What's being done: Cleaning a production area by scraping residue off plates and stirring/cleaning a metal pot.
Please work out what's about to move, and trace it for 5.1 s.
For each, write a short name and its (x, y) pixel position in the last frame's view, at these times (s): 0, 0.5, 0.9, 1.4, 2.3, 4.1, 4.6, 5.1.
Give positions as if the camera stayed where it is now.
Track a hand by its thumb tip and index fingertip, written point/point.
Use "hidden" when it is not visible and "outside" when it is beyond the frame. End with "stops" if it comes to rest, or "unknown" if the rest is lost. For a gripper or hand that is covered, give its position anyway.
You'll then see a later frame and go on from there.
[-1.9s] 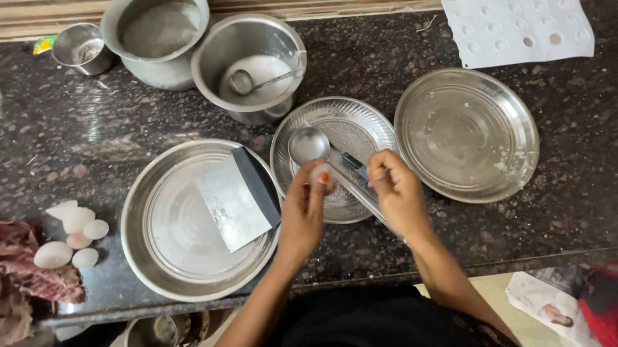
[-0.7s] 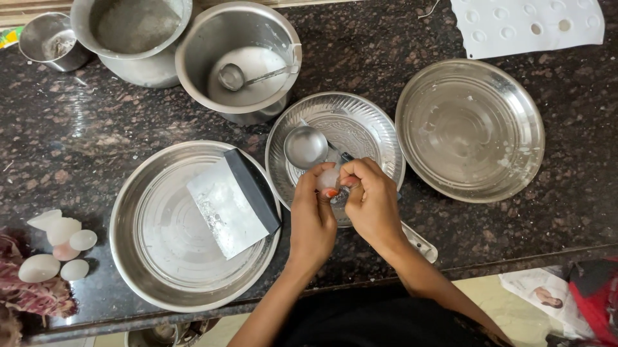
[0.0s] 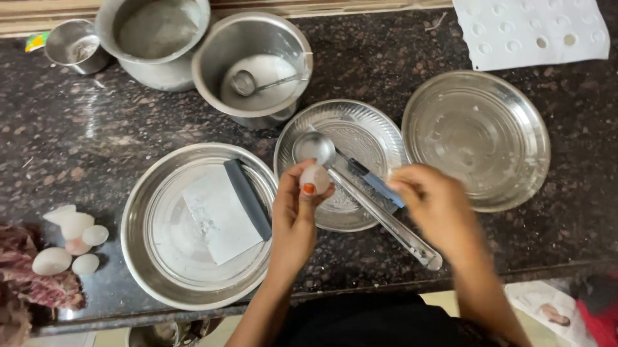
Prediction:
translucent egg-shaped wax piece: (315, 178) (324, 222) outside outside hidden hidden hidden hidden
long flat-handled steel ladle: (359, 195) (359, 195) (359, 195) hidden hidden hidden (46, 206) (321, 161)
pink patterned cloth: (25, 281) (25, 281) (25, 281) (25, 281) (25, 281) (25, 281) (25, 281) outside
left hand: (306, 179)/(311, 161) (332, 236)/(324, 204) outside outside outside outside outside outside
right hand: (396, 190)/(394, 178) (404, 221)/(396, 206) outside/(259, 336) outside (139, 313)/(135, 306) unknown

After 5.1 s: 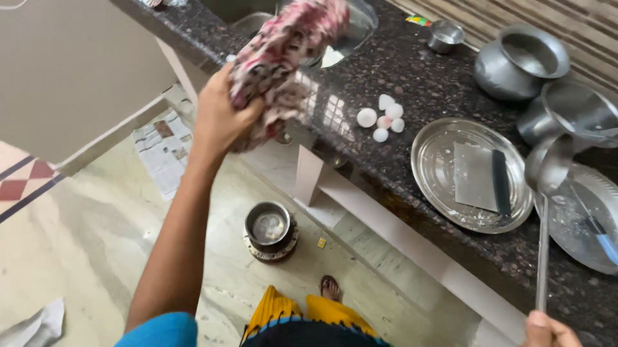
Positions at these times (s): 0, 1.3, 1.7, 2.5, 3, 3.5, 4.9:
long flat-handled steel ladle: (545, 222) (279, 199) (257, 192) (252, 199) (251, 199) (252, 203) (249, 198)
pink patterned cloth: (278, 67) (239, 232) (236, 229) stops
left hand: (260, 105)/(245, 70) (232, 223)/(222, 228) (232, 221)/(221, 224) stops
right hand: (541, 311)/(541, 320) (305, 213)/(309, 208) (283, 201)/(276, 195) (282, 207)/(274, 200) (279, 208)/(271, 201) (280, 209)/(271, 205) (275, 204)/(268, 200)

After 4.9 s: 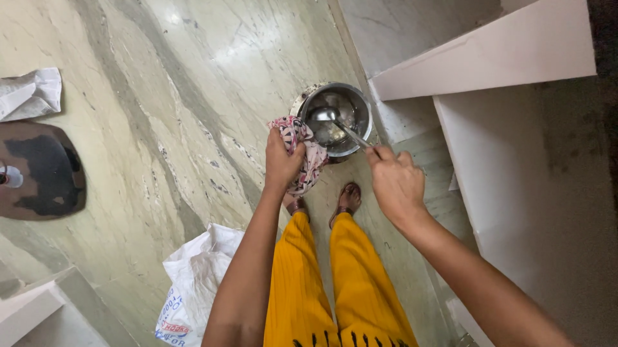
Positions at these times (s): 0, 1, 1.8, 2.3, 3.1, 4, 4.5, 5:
long flat-handled steel ladle: (345, 129) (361, 135) (343, 143) (345, 127) (354, 127) (355, 139) (354, 113) (358, 139)
right hand: (381, 165)/(371, 150) (389, 172)/(380, 154) (366, 164)/(365, 161) (383, 165)/(372, 148) (380, 163)/(378, 150) (379, 164)/(376, 157) (382, 150)/(373, 133) (380, 158)/(375, 154)

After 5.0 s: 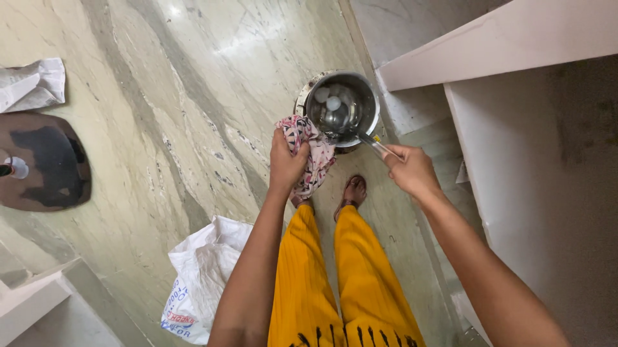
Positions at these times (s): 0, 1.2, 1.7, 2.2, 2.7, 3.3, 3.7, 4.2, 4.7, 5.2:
long flat-handled steel ladle: (362, 137) (363, 134) (357, 117) (359, 134) (362, 118) (358, 128) (346, 122) (362, 118) (358, 127) (357, 119)
right hand: (384, 156)/(379, 152) (383, 164)/(382, 154) (383, 149)/(376, 138) (387, 161)/(382, 154) (389, 149)/(381, 136) (396, 157)/(389, 147) (379, 151)/(369, 140) (389, 147)/(381, 135) (383, 158)/(381, 147) (384, 156)/(379, 143)

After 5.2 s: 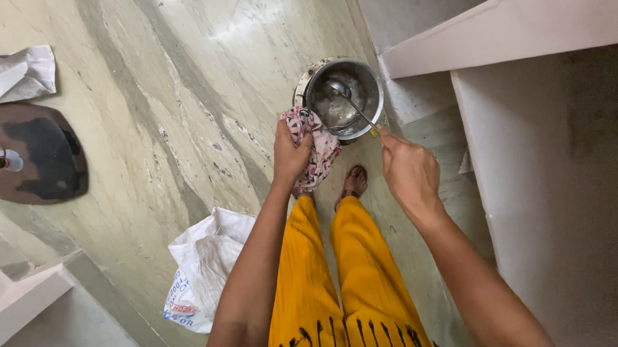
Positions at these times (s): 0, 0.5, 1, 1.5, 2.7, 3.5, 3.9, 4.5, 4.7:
long flat-handled steel ladle: (356, 109) (350, 123) (350, 119) (355, 134) (352, 135) (373, 126) (361, 140) (369, 125) (372, 125)
right hand: (385, 147)/(380, 134) (381, 155)/(374, 141) (383, 154)/(376, 140) (383, 162)/(379, 147) (378, 169)/(374, 154) (389, 155)/(387, 152) (378, 173)/(377, 159) (394, 167)/(386, 148) (392, 162)/(385, 145)

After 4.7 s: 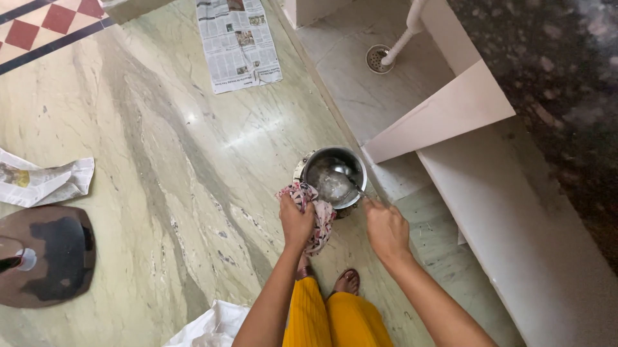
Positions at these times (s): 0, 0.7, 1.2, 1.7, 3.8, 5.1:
long flat-handled steel ladle: (352, 184) (353, 184) (335, 183) (355, 194) outside outside
pink patterned cloth: (316, 213) (315, 212) (313, 212) (311, 216) (572, 326) outside
left hand: (309, 203)/(292, 193) (308, 202)/(291, 193) (307, 202)/(290, 193) (302, 204)/(285, 193) (569, 324)/(565, 296) outside
right hand: (375, 213)/(366, 199) (371, 207)/(365, 196) (357, 207)/(350, 197) (386, 227)/(376, 213) outside outside

